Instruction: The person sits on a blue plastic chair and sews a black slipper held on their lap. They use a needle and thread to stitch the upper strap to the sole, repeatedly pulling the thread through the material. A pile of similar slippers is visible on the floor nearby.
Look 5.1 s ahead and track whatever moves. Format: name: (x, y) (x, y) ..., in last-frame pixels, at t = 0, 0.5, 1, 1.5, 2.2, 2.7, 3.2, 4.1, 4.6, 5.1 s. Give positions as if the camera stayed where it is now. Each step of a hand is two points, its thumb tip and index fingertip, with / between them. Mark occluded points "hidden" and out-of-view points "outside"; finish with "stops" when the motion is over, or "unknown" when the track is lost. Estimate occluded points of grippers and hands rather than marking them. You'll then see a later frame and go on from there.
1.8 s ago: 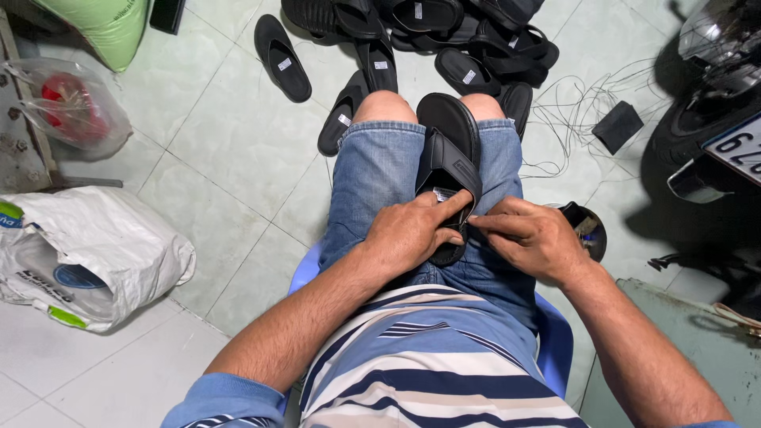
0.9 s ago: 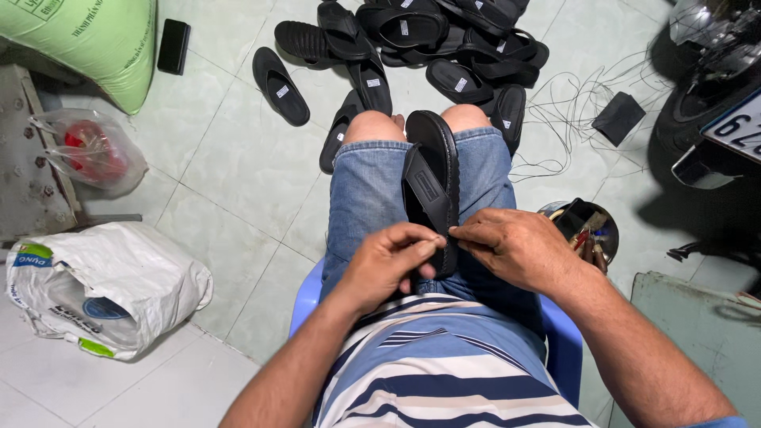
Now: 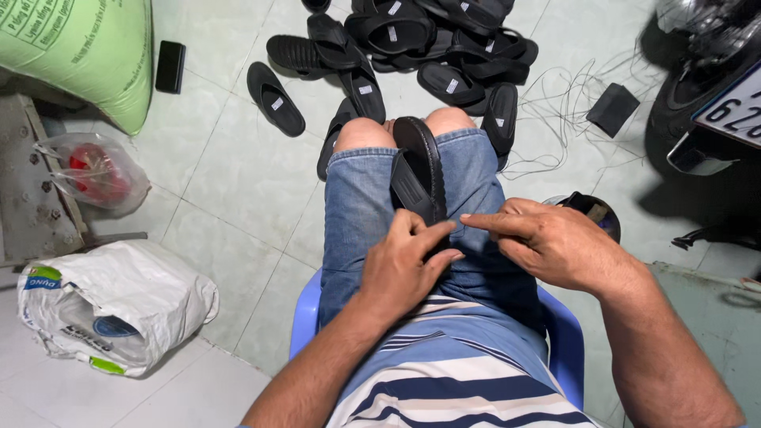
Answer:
wooden-handled sewing awl needle: (476, 222) (476, 237) (479, 239) (644, 169) (484, 231) (465, 223) (449, 235) (444, 236) (456, 235) (507, 244)
left hand: (458, 257)/(452, 224) (431, 239)/(434, 229) (425, 263)/(437, 257) (414, 258)/(410, 232) (435, 258)/(424, 233) (329, 227)/(320, 224) (433, 254)/(414, 217) (419, 254)/(422, 254) (415, 251)/(439, 219) (443, 239)/(445, 232)
right hand: (506, 239)/(462, 219) (445, 240)/(443, 236) (450, 254)/(454, 251) (660, 111)/(635, 110) (453, 234)/(450, 234) (475, 241)/(453, 220) (470, 243)/(448, 235) (449, 244)/(445, 236) (472, 253)/(451, 239) (481, 268)/(463, 202)

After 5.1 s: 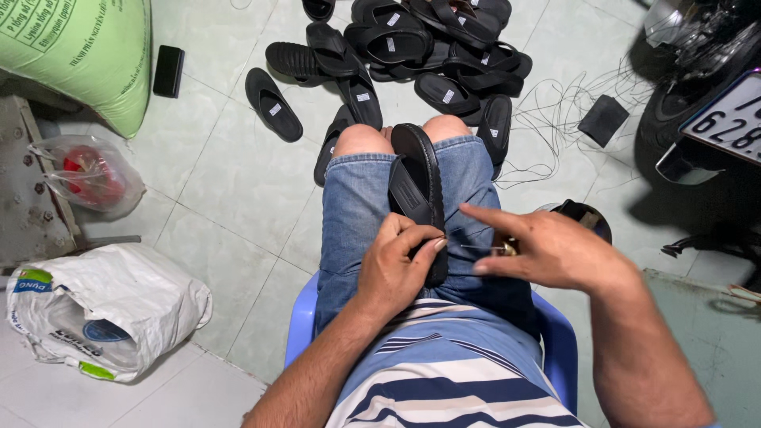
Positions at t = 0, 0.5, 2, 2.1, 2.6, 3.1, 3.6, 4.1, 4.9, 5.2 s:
wooden-handled sewing awl needle: (502, 248) (458, 239) (477, 241) (475, 248) (448, 240) (458, 234) (454, 231) (452, 232) (459, 237) (491, 222)
left hand: (440, 243)/(441, 236) (434, 263)/(434, 258) (422, 250)/(427, 233) (408, 256)/(424, 236) (419, 256)/(404, 216) (443, 254)/(440, 211) (444, 247)/(448, 206) (406, 251)/(409, 241) (417, 254)/(443, 213) (448, 253)/(440, 219)
right hand: (476, 272)/(459, 208) (455, 250)/(463, 245) (446, 239)/(445, 234) (450, 249)/(447, 242) (465, 248)/(446, 235) (472, 248)/(453, 235) (464, 237)/(450, 230) (455, 238)/(448, 231) (462, 246)/(446, 237) (514, 234)/(474, 217)

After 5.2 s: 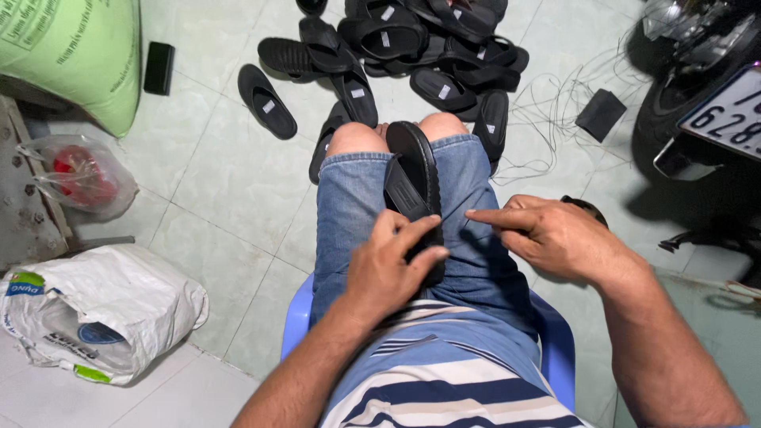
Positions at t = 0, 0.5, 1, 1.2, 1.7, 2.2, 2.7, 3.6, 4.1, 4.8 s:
wooden-handled sewing awl needle: (486, 221) (482, 231) (501, 224) (726, 158) (469, 224) (472, 223) (478, 223) (442, 237) stops
left hand: (443, 254)/(435, 219) (435, 236)/(437, 230) (428, 263)/(430, 259) (425, 267)/(430, 265) (407, 268)/(417, 265) (397, 257)/(398, 234) (417, 242)/(418, 229) (423, 264)/(395, 214) (427, 257)/(426, 213) (419, 249)/(424, 242)
right hand: (509, 233)/(469, 216) (455, 243)/(449, 239) (471, 233)/(466, 230) (754, 120)/(757, 133) (448, 234)/(455, 227) (445, 228)/(446, 225) (445, 230)/(446, 228) (460, 249)/(440, 237) (444, 246)/(439, 239) (442, 245)/(434, 235)

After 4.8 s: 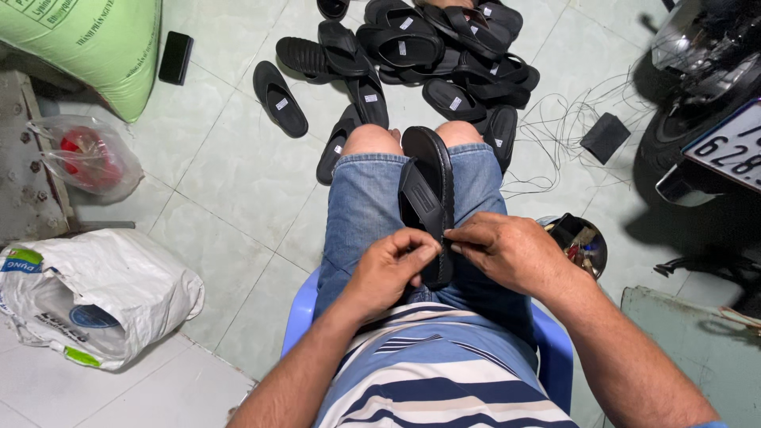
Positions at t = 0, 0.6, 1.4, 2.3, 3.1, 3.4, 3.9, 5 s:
wooden-handled sewing awl needle: (453, 240) (504, 223) (466, 242) (490, 245) (482, 235) (481, 242) (482, 232) (464, 231)
left hand: (431, 250)/(436, 244) (434, 253)/(444, 229) (450, 265)/(447, 260) (412, 260)/(420, 255) (420, 269)/(417, 239) (428, 251)/(434, 233) (307, 230)/(290, 217) (450, 249)/(457, 210)
right hand: (453, 248)/(445, 238) (532, 244)/(495, 219) (462, 252)/(461, 239) (474, 254)/(472, 248) (456, 238)/(456, 231) (458, 240)/(453, 233) (491, 244)/(471, 226) (472, 240)/(459, 233)

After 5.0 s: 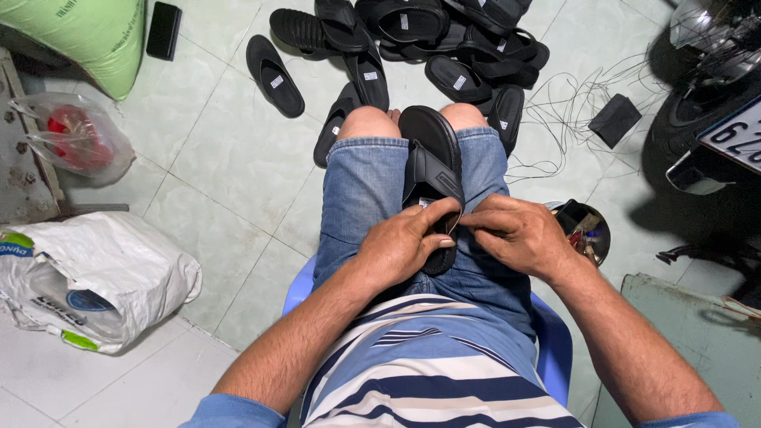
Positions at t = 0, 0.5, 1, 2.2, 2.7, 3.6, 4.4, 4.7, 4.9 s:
wooden-handled sewing awl needle: (465, 222) (461, 223) (458, 228) (496, 244) (680, 191) (486, 224) (455, 227) stops
left hand: (450, 242)/(458, 200) (438, 242)/(437, 211) (426, 241)/(433, 234) (439, 246)/(442, 241) (430, 263)/(431, 257) (425, 238)/(427, 229) (436, 245)/(420, 211) (436, 244)/(421, 215) (447, 244)/(445, 214)
right hand: (473, 232)/(459, 224) (465, 233)/(458, 223) (463, 234)/(451, 225) (457, 241)/(465, 251) (580, 201)/(573, 206) (455, 228)/(453, 222) (473, 240)/(454, 226) (473, 235)/(451, 222) (469, 239)/(458, 233)

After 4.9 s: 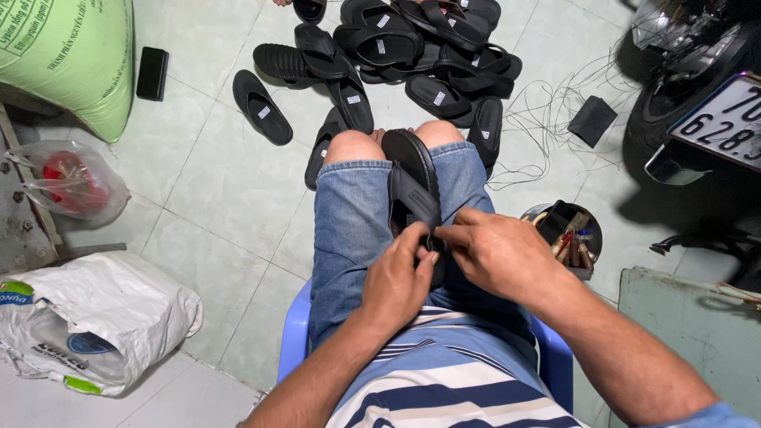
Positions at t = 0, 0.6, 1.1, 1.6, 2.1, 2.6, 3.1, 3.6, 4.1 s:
wooden-handled sewing awl needle: (441, 237) (441, 240) (445, 238) (485, 226) (448, 239) (698, 171) (465, 222) (476, 236) (453, 238)
left hand: (434, 257)/(429, 229) (409, 267)/(415, 262) (417, 253)/(408, 235) (447, 253)/(441, 229) (429, 269)/(431, 264) (405, 269)/(410, 251) (417, 332)/(438, 349) (413, 257)/(422, 238) (407, 266)/(393, 237)
right hand: (454, 251)/(444, 246) (446, 246)/(436, 238) (441, 248)/(432, 238) (507, 241)/(466, 222) (443, 242)/(451, 234) (724, 141)/(703, 154) (438, 229)/(438, 224) (445, 237)/(441, 232) (462, 252)/(444, 233)

